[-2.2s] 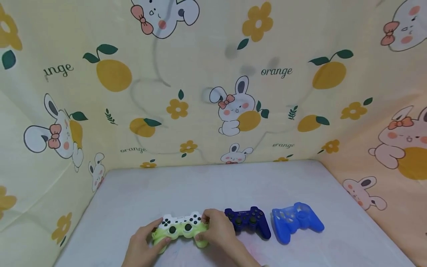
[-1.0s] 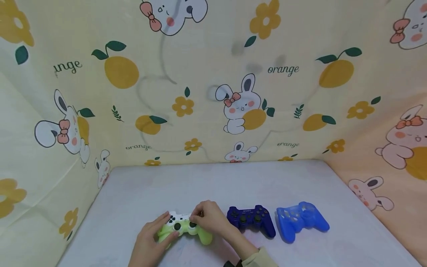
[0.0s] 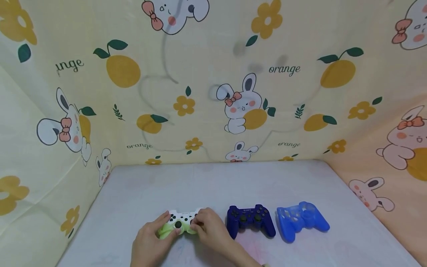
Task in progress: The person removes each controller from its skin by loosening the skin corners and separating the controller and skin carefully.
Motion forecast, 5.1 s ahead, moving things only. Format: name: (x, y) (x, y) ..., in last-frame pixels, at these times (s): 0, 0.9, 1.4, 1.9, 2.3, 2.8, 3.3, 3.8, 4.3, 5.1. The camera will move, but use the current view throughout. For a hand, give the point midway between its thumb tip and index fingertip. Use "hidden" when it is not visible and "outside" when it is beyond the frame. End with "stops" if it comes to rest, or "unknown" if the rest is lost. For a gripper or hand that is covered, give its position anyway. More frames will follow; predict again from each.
left hand: (180, 220) (180, 220) (184, 221) (185, 220) (183, 220) (183, 228) (182, 228) (178, 225) (176, 227) (176, 235)
right hand: (195, 228) (199, 221) (199, 221) (197, 221) (197, 222) (197, 222) (197, 221) (199, 222) (208, 225) (211, 230)

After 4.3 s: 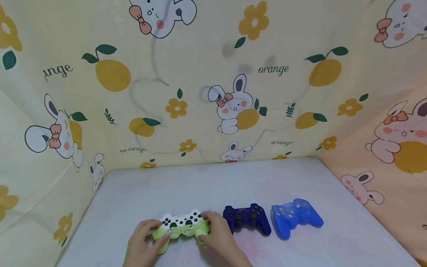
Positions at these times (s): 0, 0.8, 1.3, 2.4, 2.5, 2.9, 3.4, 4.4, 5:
left hand: (171, 229) (171, 237) (170, 241) (168, 237) (168, 236) (167, 237) stops
right hand: (204, 226) (207, 231) (207, 231) (205, 233) stops

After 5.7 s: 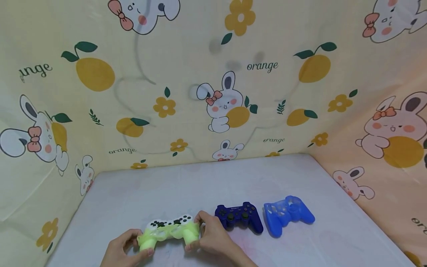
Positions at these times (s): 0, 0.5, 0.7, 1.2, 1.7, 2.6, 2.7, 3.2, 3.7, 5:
light green silicone controller skin: (169, 233) (170, 234) (170, 234) (171, 235) (171, 236) (172, 241) (172, 242) (175, 243) stops
left hand: (154, 241) (154, 243) (154, 244) (154, 246) (154, 247) (154, 251) (154, 252) (162, 254) (169, 247) (170, 247)
right hand: (194, 237) (195, 237) (195, 236) (196, 238) (196, 239) (197, 242) (198, 243) (197, 240) (199, 237) (201, 243)

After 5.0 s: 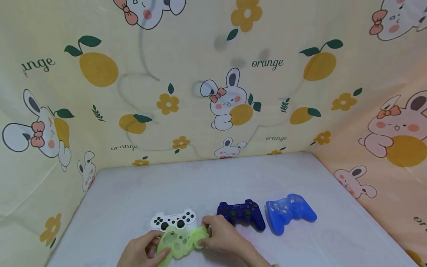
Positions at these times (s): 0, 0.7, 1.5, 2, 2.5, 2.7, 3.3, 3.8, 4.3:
light green silicone controller skin: (180, 240) (187, 237) (195, 220) (193, 227) (196, 227) (198, 227) (203, 228) (222, 229) (259, 237)
left hand: (173, 243) (181, 232) (182, 220) (178, 222) (177, 224) (180, 224) (185, 227) (203, 227) (241, 237)
right hand: (204, 240) (210, 226) (227, 212) (222, 228) (219, 227) (221, 224) (224, 221) (244, 226) (280, 232)

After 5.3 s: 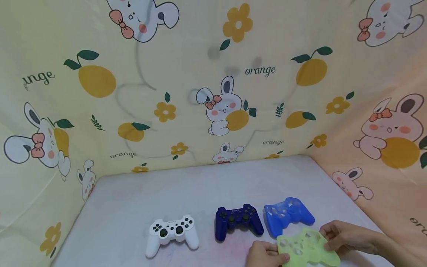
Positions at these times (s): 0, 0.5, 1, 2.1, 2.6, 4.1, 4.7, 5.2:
white game controller: (171, 230) (171, 230) (171, 230) (171, 230) (171, 230) (171, 231) (188, 225) (231, 234)
left hand: (290, 256) (287, 252) (274, 247) (197, 217) (156, 218) (159, 230) (173, 227) (211, 239)

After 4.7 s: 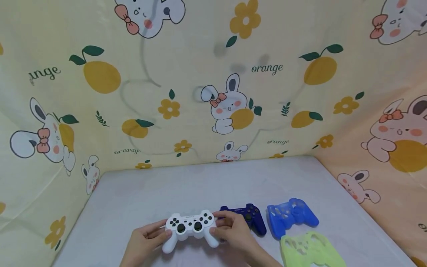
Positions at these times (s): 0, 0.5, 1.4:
white game controller: (190, 225) (231, 237) (248, 251)
left hand: (175, 225) (214, 238) (231, 252)
right hand: (215, 223) (255, 232) (271, 249)

